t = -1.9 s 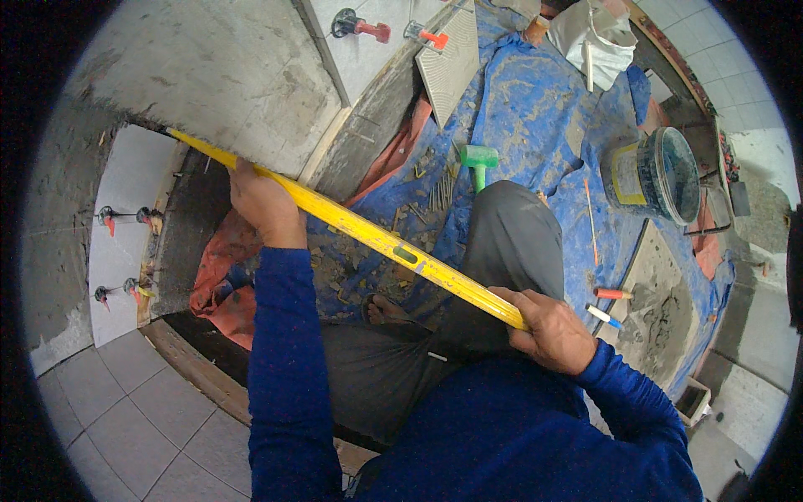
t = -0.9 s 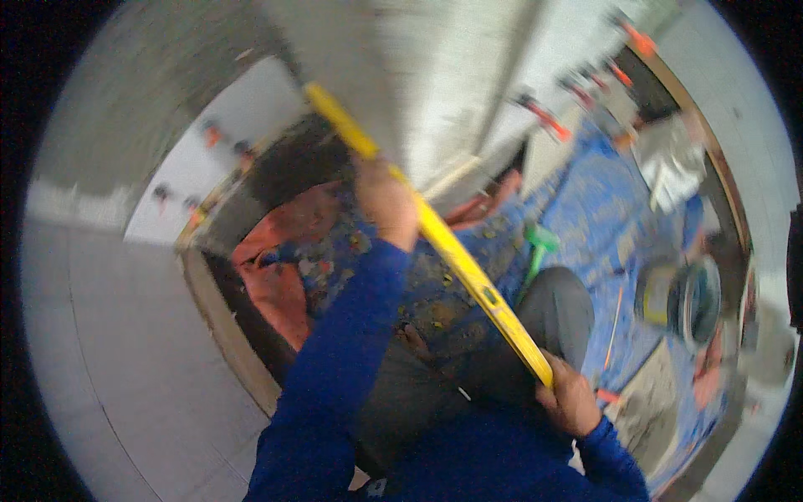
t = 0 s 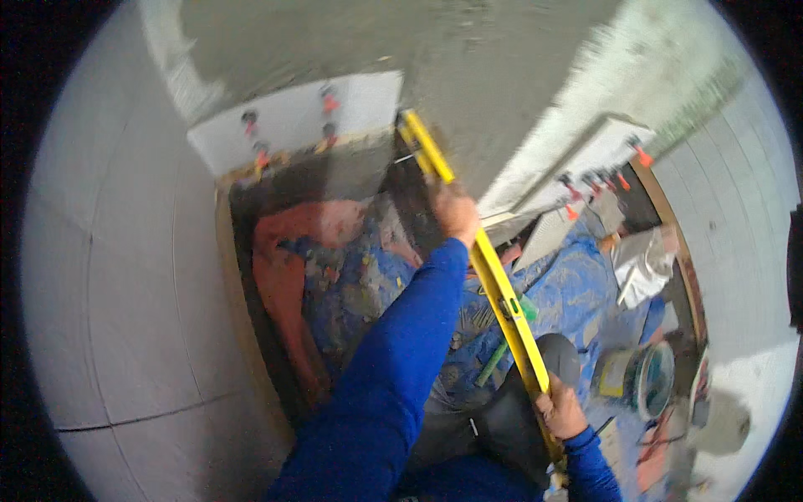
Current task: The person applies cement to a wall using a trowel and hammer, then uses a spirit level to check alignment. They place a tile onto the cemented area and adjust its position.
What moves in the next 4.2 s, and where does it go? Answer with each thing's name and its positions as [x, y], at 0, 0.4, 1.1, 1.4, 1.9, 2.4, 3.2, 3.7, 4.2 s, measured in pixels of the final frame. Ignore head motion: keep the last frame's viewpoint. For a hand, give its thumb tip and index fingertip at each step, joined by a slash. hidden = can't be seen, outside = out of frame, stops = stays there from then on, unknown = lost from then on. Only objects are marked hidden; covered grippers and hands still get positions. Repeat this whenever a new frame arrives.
yellow spirit level: [493, 276] [585, 261] [675, 212] [675, 213] [682, 206] [666, 149] [611, 176] [622, 181] [622, 181]
dark pencil: [604, 427] hidden hidden hidden hidden hidden hidden [550, 289] [592, 323]
left hand: [456, 187]/[451, 181] [517, 135]/[517, 111] [592, 276]/[590, 262] [537, 209]/[534, 193] outside [555, 0]/outside [613, 22]/outside [612, 39]/outside [502, 454]/[471, 458]
right hand: [538, 399]/[541, 374] [602, 370]/[622, 321] [622, 274]/[637, 271] [636, 250]/[654, 242] [661, 223]/[677, 213] [651, 169]/[658, 165] [616, 170]/[622, 158] [526, 307]/[529, 290] [585, 324]/[585, 317]

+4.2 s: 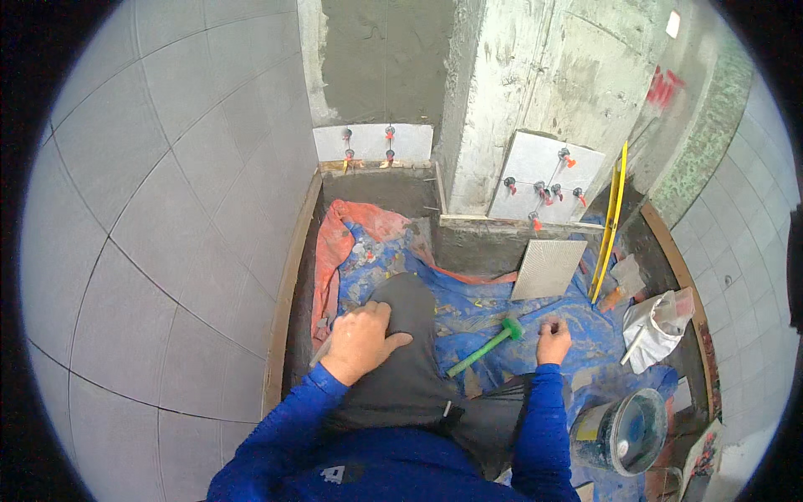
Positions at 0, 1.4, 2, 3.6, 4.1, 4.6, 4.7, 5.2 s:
dark pencil: [553, 326] [535, 458] [522, 356] hidden hidden hidden hidden [535, 406]
left hand: [406, 335]/[382, 322] [342, 344]/[334, 348] [392, 193]/[391, 201] [425, 118]/[430, 114] unknown
right hand: [545, 324]/[546, 320] [524, 451]/[523, 465] [506, 348]/[510, 362] [437, 154]/[445, 144] outside [305, 441]/[304, 474] [306, 454]/[311, 482] [513, 415]/[509, 427]

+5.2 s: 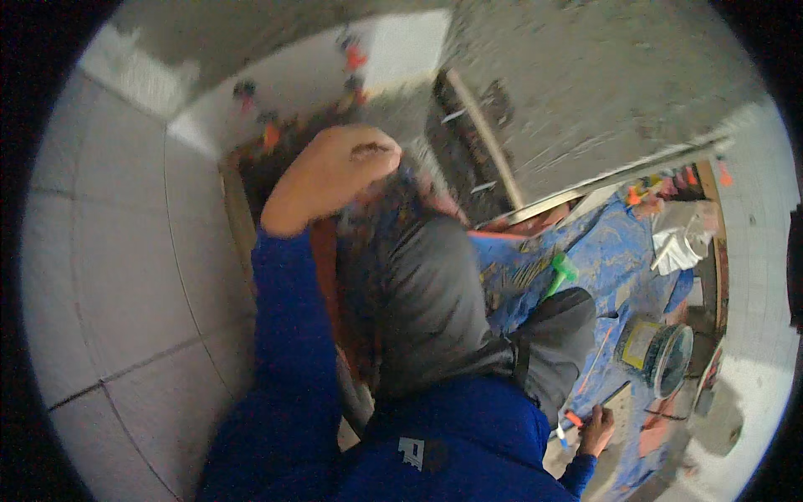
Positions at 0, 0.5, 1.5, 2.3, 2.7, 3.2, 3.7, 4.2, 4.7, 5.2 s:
small square light-grey tile: hidden hidden hidden [417, 452] [419, 459] [425, 464] [470, 465] [530, 462] [604, 446] [589, 364]
left hand: [382, 154]/[384, 155] [375, 273]/[373, 268] [358, 142]/[370, 149] [420, 144]/[411, 140] [420, 158]/[411, 150] [423, 183]/[416, 178] [453, 211]/[447, 211] [506, 254]/[499, 249] [504, 258]/[497, 256] [476, 230]/[480, 239]
right hand: [597, 407]/[592, 414] [582, 368]/[589, 372] [434, 467]/[438, 480] [422, 452]/[418, 456] [441, 453]/[435, 457] [433, 459]/[432, 467] [474, 479]/[501, 477] [527, 456]/[551, 448] [603, 480]/[617, 461] [615, 397]/[622, 387]

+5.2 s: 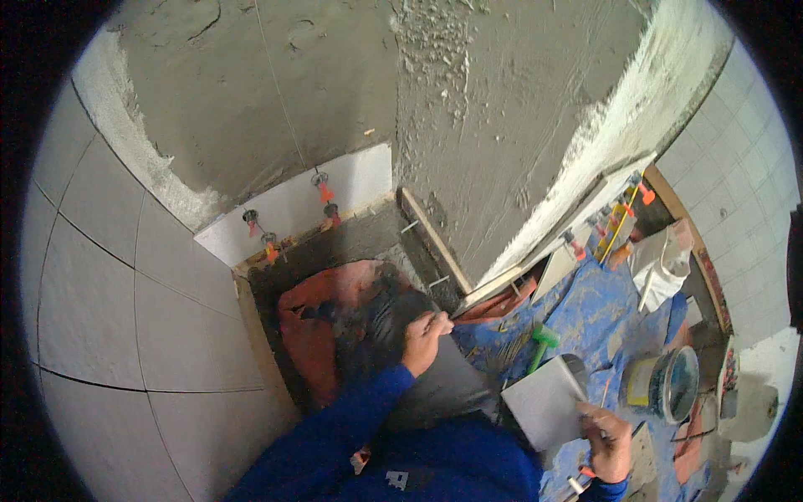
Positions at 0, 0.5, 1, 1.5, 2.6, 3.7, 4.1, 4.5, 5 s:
small square light-grey tile: [547, 404] [528, 390] [516, 387] [522, 390] [532, 405] [533, 395] [420, 226] [422, 185] [421, 183]
left hand: [441, 317]/[447, 325] [389, 251]/[391, 251] [394, 281]/[390, 282] [403, 239]/[379, 211] [407, 169]/[377, 136] [366, 302]/[359, 295] [420, 246]/[402, 227] [452, 226]/[424, 199] [453, 225]/[418, 196]
right hand: [590, 429]/[588, 416] [568, 392]/[568, 378] [552, 397]/[550, 385] [555, 398]/[555, 389] [563, 417]/[564, 408] [569, 404]/[571, 397] [460, 256]/[448, 230] [437, 210]/[429, 192] [438, 195]/[430, 176]

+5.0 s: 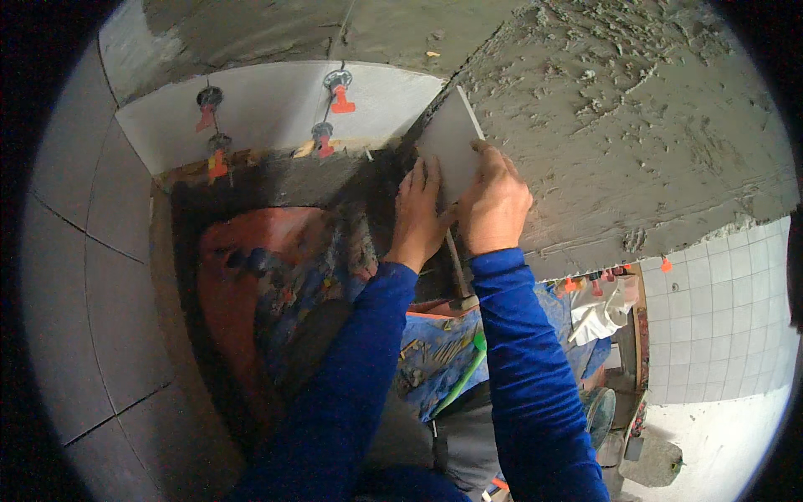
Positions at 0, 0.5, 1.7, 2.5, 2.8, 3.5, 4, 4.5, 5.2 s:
small square light-grey tile: [450, 144] [448, 143] [450, 138] [445, 130] stops
left hand: [455, 206]/[430, 157] [447, 203]/[432, 159] [437, 202]/[438, 162] [433, 193]/[432, 162] [435, 192]/[435, 157] [416, 182]/[429, 158] [438, 192]/[437, 161] [424, 192]/[436, 163] [431, 194]/[435, 161]
right hand: [482, 170]/[479, 144] [479, 178]/[486, 149] [487, 170]/[485, 164] [471, 169]/[477, 160] [490, 328]/[493, 297] [509, 388]/[524, 389] stops

